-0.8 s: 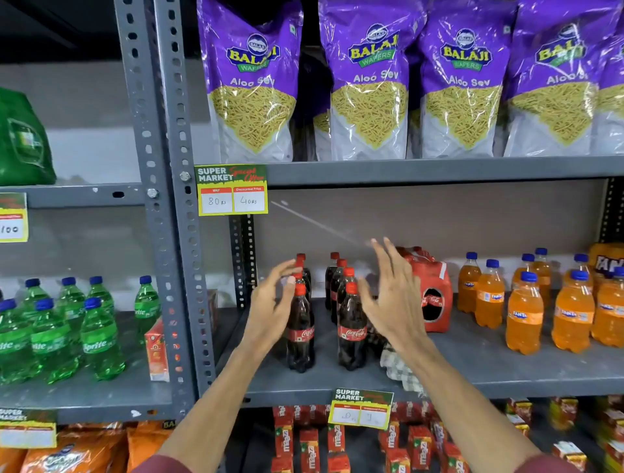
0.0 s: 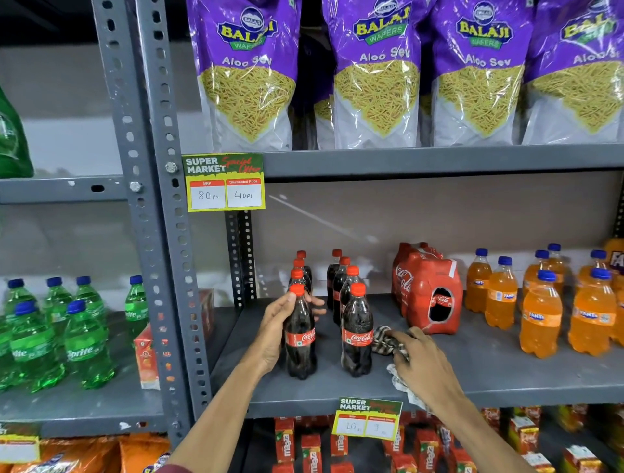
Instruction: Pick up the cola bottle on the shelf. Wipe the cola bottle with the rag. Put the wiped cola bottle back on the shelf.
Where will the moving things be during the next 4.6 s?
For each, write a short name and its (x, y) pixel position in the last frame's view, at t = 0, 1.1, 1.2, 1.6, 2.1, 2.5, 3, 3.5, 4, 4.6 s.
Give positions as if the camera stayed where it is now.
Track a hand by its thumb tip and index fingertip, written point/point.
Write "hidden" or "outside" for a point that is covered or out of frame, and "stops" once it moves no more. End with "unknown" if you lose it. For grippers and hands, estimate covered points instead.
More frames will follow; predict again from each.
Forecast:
small Coca-Cola bottle with red cap: (299, 334) (273, 319) (270, 320) (265, 321) (264, 304) (272, 298) (268, 294) (272, 323) (292, 333) (288, 335)
checkered rag: (400, 363) (273, 361) (273, 386) (262, 371) (263, 342) (265, 304) (267, 336) (395, 300) (400, 292) (416, 293)
left hand: (297, 292)/(314, 304) (264, 272)/(290, 282) (257, 270)/(282, 279) (259, 273)/(280, 290) (261, 259)/(281, 270) (271, 258)/(286, 270) (265, 255)/(286, 266) (268, 282)/(290, 289) (289, 294)/(308, 302) (277, 280)/(287, 259)
right hand: (399, 353)/(390, 331) (276, 396)/(267, 366) (284, 414)/(269, 384) (275, 404)/(260, 379) (282, 379)/(266, 354) (280, 337)/(265, 314) (281, 364)/(263, 343) (401, 294)/(395, 270) (403, 282)/(400, 259) (414, 287)/(408, 263)

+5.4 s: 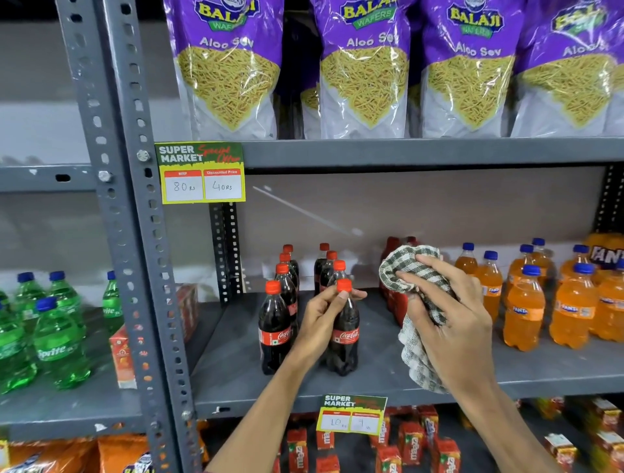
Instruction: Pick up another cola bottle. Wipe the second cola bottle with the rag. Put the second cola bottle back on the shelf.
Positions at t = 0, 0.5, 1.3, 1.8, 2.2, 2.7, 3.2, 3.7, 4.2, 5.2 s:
small Coca-Cola bottle with red cap: (343, 329) (334, 306) (288, 295) (285, 306) (272, 308) (271, 298) (314, 299) (344, 322) (341, 322) (345, 327)
checkered rag: (414, 304) (356, 299) (301, 368) (295, 365) (289, 384) (322, 399) (397, 330) (381, 334) stops
left hand: (342, 289)/(357, 293) (333, 256)/(347, 259) (281, 247)/(296, 249) (287, 252)/(300, 255) (269, 251)/(286, 257) (273, 241)/(289, 249) (318, 248)/(331, 254) (348, 282)/(365, 288) (345, 281)/(358, 290) (339, 292)/(361, 284)
right hand: (414, 295)/(409, 268) (352, 286)/(342, 256) (308, 395)/(291, 369) (293, 384)/(274, 353) (289, 408)/(272, 381) (336, 398)/(313, 377) (393, 317)/(380, 301) (383, 326)/(372, 311) stops

